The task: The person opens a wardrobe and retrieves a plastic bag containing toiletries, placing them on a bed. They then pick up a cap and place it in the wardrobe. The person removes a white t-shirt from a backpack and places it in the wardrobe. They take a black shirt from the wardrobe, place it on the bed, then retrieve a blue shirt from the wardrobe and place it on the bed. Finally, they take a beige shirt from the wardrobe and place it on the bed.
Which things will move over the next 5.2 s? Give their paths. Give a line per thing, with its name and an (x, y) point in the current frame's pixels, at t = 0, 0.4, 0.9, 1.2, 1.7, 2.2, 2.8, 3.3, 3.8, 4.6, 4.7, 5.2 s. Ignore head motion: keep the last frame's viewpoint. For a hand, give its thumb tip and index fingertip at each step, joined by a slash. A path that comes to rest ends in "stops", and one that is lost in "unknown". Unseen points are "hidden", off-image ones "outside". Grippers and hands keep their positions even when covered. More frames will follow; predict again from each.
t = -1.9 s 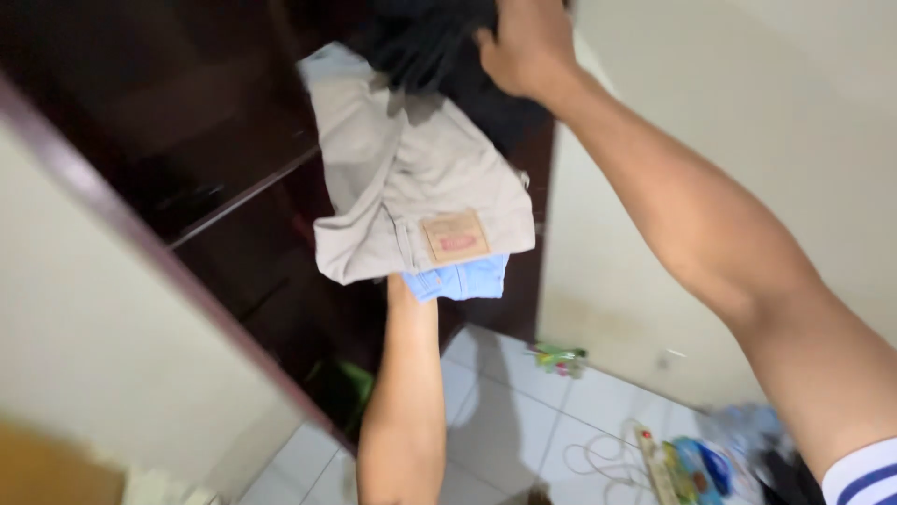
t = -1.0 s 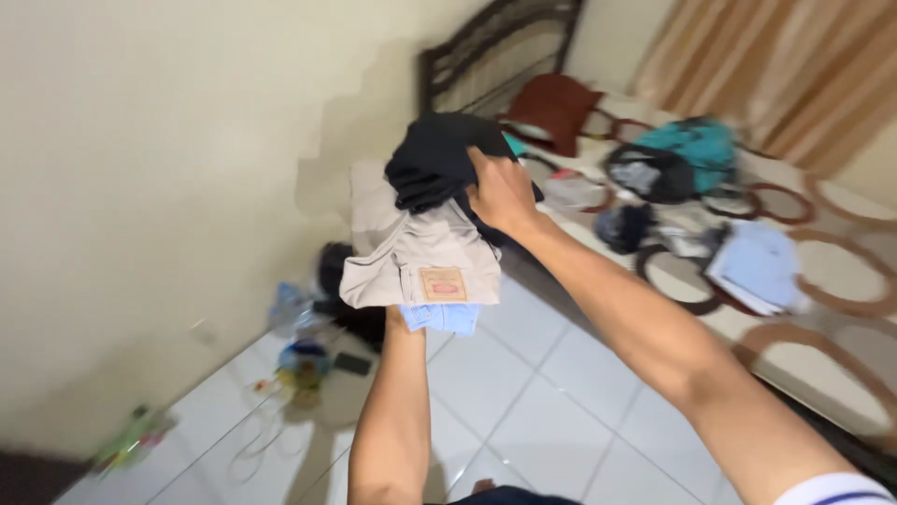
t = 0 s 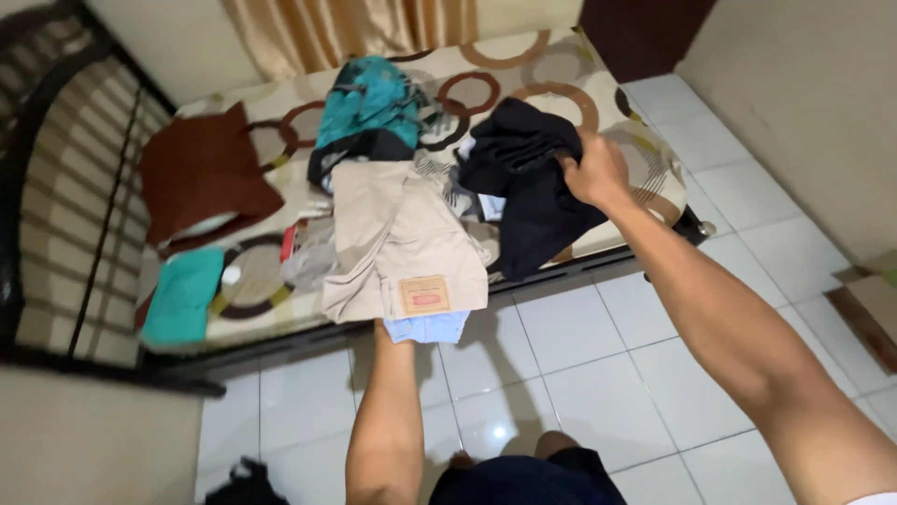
black folded garment: (527, 177) (591, 181) (610, 125) (607, 157) stops
beige trousers: (402, 245) (453, 167) (512, 97) (530, 87) (561, 67) (621, 20) (579, 42) (561, 24) (575, 96) (594, 136) (591, 141) (596, 145)
light blue folded jeans: (426, 327) (454, 278) (504, 242) (515, 236) (510, 128) (523, 100) stops
left hand: (390, 253)/(413, 232) (438, 170)/(456, 161) (500, 108)/(512, 106) (510, 93)/(522, 92) (522, 66)/(540, 68) (523, 36)/(519, 44) (560, 22)/(554, 39) outside/(523, 8) (540, 70)/(538, 69) (547, 144)/(548, 144) (553, 146)/(553, 144) (585, 139)/(573, 139)
right hand: (560, 161)/(566, 140) (607, 120)/(615, 99) (627, 94)/(626, 74) (588, 62)/(590, 60) (584, 38)/(585, 41) (633, 8)/(641, 5) (593, 20)/(603, 12) (610, 16)/outside (620, 96)/(626, 100) (623, 179)/(622, 177) (618, 179)/(619, 179) (614, 151)/(624, 159)

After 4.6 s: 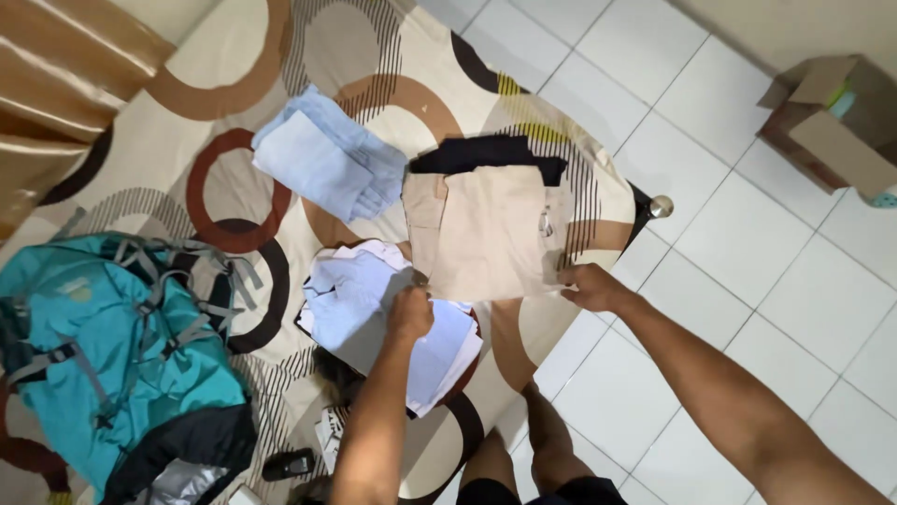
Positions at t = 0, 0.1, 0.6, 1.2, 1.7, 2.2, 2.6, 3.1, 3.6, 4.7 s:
left hand: (430, 301)/(430, 294) (439, 295)/(435, 284) (475, 240)/(454, 238) (470, 248)/(448, 246) (481, 250)/(467, 235) (476, 280)/(466, 262) (462, 280)/(452, 269) (455, 265)/(437, 250) (491, 278)/(479, 244) (486, 282)/(478, 248)
right hand: (566, 291)/(562, 283) (555, 282)/(554, 274) (522, 225)/(540, 221) (538, 237)/(556, 228) (517, 202)/(511, 165) (509, 231)/(499, 220) (507, 223)/(507, 202) (544, 201)/(549, 197) (496, 258)/(502, 224) (532, 212)/(518, 218)

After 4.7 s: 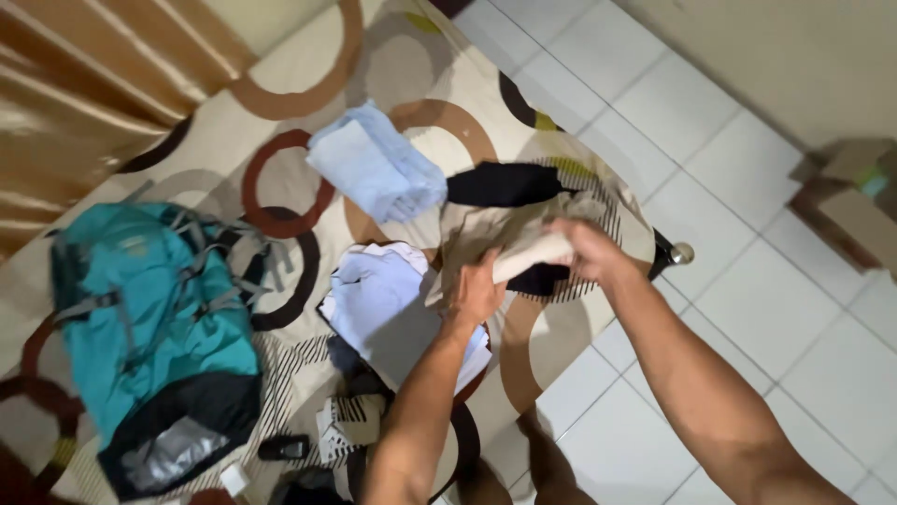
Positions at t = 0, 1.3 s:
beige trousers: (512, 245) (316, 364)
left hand: (503, 275)/(500, 243) (214, 392)/(247, 364)
right hand: (554, 219)/(541, 225) (360, 305)/(349, 331)

